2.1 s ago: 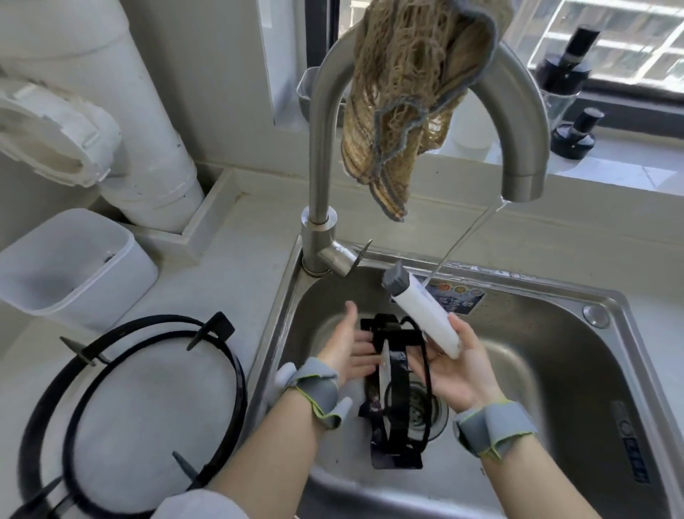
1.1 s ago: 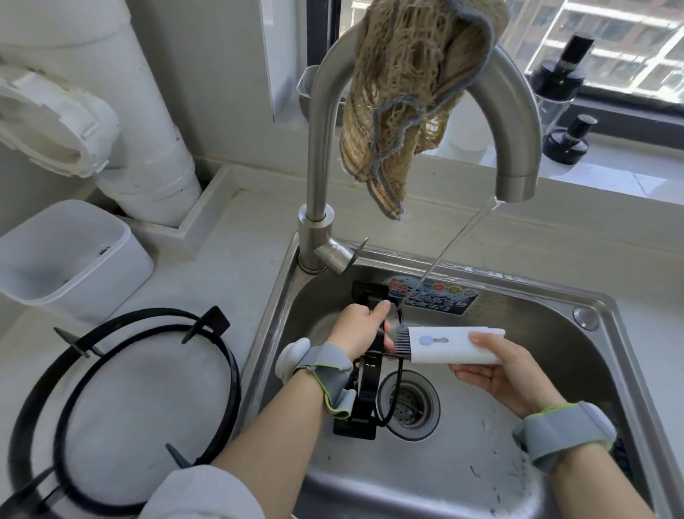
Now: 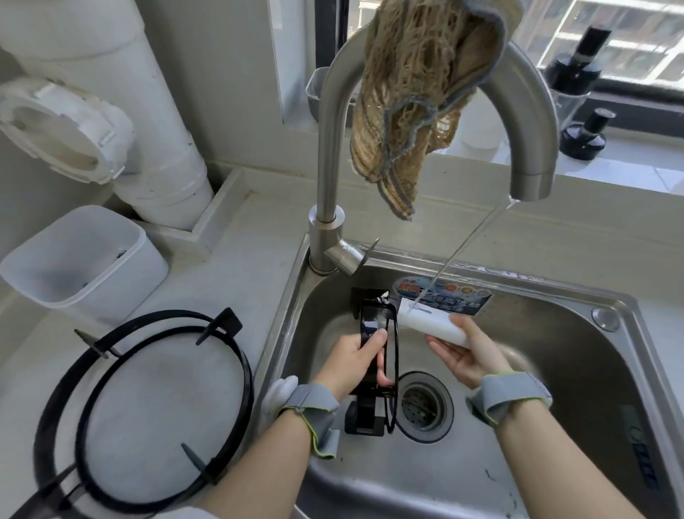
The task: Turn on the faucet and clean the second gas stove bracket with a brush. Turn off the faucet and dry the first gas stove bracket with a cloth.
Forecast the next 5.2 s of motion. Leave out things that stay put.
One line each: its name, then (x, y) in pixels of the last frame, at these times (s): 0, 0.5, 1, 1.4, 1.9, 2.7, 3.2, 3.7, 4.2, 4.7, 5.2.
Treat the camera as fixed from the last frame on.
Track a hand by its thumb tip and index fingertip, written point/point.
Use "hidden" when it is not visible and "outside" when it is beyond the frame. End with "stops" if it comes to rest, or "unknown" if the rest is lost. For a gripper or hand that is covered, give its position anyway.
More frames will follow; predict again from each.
black gas stove bracket: (374, 364) (398, 379) (380, 358) (378, 362) (382, 363) (369, 384) (365, 388) (367, 391) (376, 394) (377, 401) (381, 407)
white cleaning brush: (430, 322) (450, 342) (451, 347) (447, 343) (449, 319) (435, 339) (433, 340) (463, 351) (457, 236) stops
left hand: (385, 331)/(381, 362) (369, 288)/(383, 314) (378, 297)/(387, 325) (373, 309)/(381, 339) (376, 313)/(384, 342) (364, 301)/(364, 318) (358, 311)/(353, 317) (355, 313)/(350, 318) (365, 314)/(362, 323) (367, 321)/(365, 333) (375, 327)/(377, 342)
right hand: (443, 318)/(442, 328) (466, 341)/(461, 342) (466, 335)/(460, 334) (460, 333)/(456, 335) (459, 313)/(457, 323) (444, 338)/(444, 344) (442, 338)/(441, 346) (473, 345)/(477, 352) (484, 236)/(485, 241) (360, 291)/(360, 247) (393, 331)/(392, 338)

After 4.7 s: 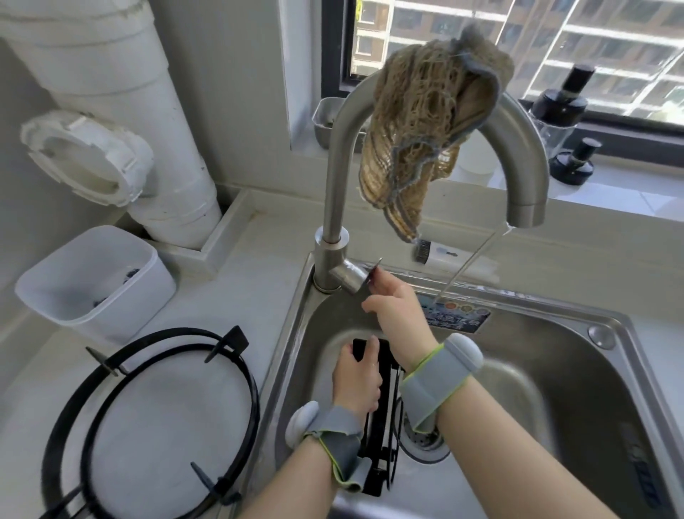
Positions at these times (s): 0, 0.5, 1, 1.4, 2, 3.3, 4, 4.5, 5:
black gas stove bracket: (381, 419) (385, 425) (417, 416) (470, 432) (452, 442) (378, 429) (441, 441) (465, 468) (493, 437)
beige mesh cloth: (424, 126) (424, 126) (424, 126) (424, 126) (424, 126) (507, 120) (537, 444) (491, 452) (501, 367)
left hand: (370, 338)/(368, 351) (378, 345)/(380, 360) (500, 480)/(493, 430) (395, 396)/(358, 365) (386, 448)/(387, 454) (403, 358)/(391, 352) (435, 371)/(402, 325) (438, 360)/(462, 400) (487, 367)/(517, 379)
right hand: (364, 309)/(363, 266) (395, 348)/(395, 356) (463, 439)/(453, 444) (525, 487)/(511, 445) (508, 483)/(505, 461) (628, 74)/(581, 108) (533, 426)/(502, 423) (473, 470)/(480, 475) (500, 336)/(476, 325)

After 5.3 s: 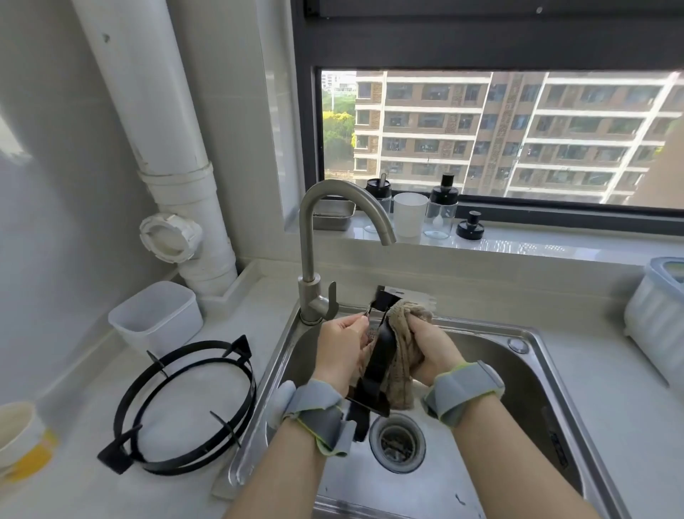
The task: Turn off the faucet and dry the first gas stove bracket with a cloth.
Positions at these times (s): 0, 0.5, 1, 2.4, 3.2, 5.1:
black gas stove bracket: (375, 362) (376, 343) (379, 352) (368, 359) (363, 359) (393, 343)
beige mesh cloth: (403, 348) (398, 362) (438, 319) (403, 341) (402, 352) (434, 341)
left hand: (364, 319)/(377, 318) (358, 303)/(371, 307) (363, 315)/(380, 315) (380, 292)/(394, 311) (360, 307)/(365, 323) (380, 294)/(393, 297)
right hand: (390, 315)/(382, 321) (391, 378)/(378, 362) (443, 295)/(422, 303) (392, 336)/(398, 327) (435, 358)/(421, 361) (432, 324)/(426, 333)

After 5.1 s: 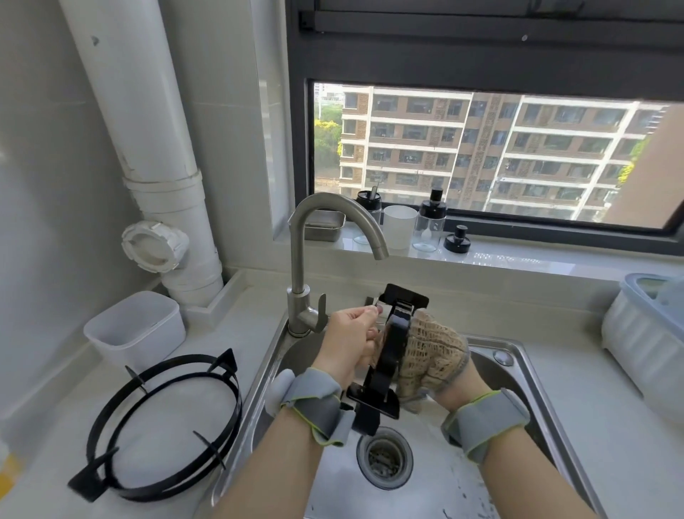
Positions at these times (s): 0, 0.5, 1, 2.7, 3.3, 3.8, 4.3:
black gas stove bracket: (386, 358) (380, 364) (382, 362) (374, 355) (389, 366) (384, 375) (379, 379)
beige mesh cloth: (425, 355) (426, 348) (427, 341) hidden (444, 304) (414, 324) (420, 327)
left hand: (373, 309)/(386, 312) (369, 316)/(381, 324) (370, 312)/(383, 319) (364, 307)/(374, 318) (381, 319)/(383, 339) (384, 328)/(398, 328) (375, 324)/(384, 336)

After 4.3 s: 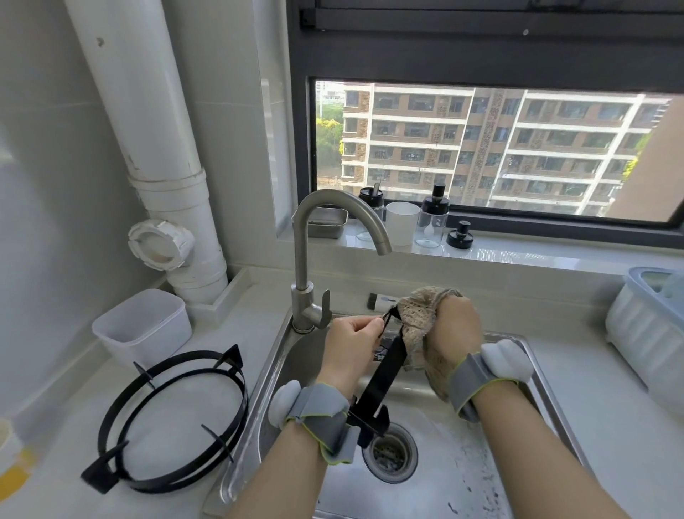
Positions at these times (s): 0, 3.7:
black gas stove bracket: (383, 372) (397, 360)
beige mesh cloth: (422, 321) (444, 293)
left hand: (378, 318)/(387, 330) (387, 316)/(401, 315)
right hand: (441, 314)/(438, 315) (447, 296)/(437, 304)

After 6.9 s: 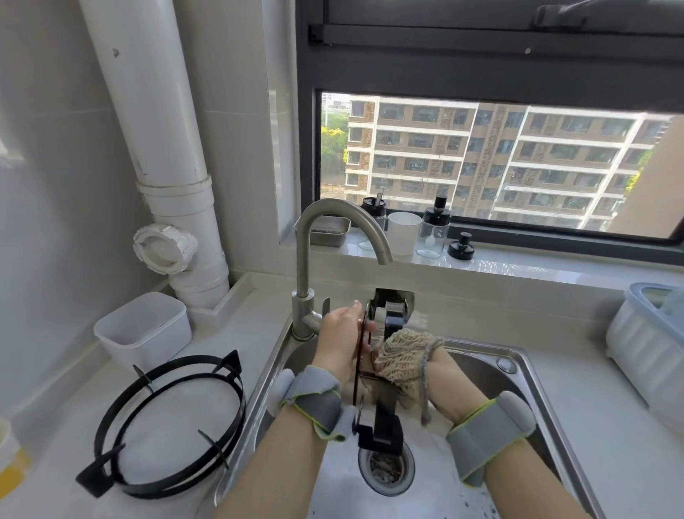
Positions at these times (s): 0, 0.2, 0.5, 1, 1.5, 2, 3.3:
black gas stove bracket: (379, 371) (378, 373) (391, 376) (392, 380) (382, 357) (400, 388) (384, 374)
beige mesh cloth: (406, 362) (411, 361) (419, 361) (415, 348) (431, 369) (428, 327) (427, 341)
left hand: (359, 305)/(371, 320) (371, 311)/(378, 312) (383, 320)/(393, 315) (376, 327)/(384, 308) (369, 313)/(374, 295) (391, 332)/(406, 318) (374, 326)/(384, 310)

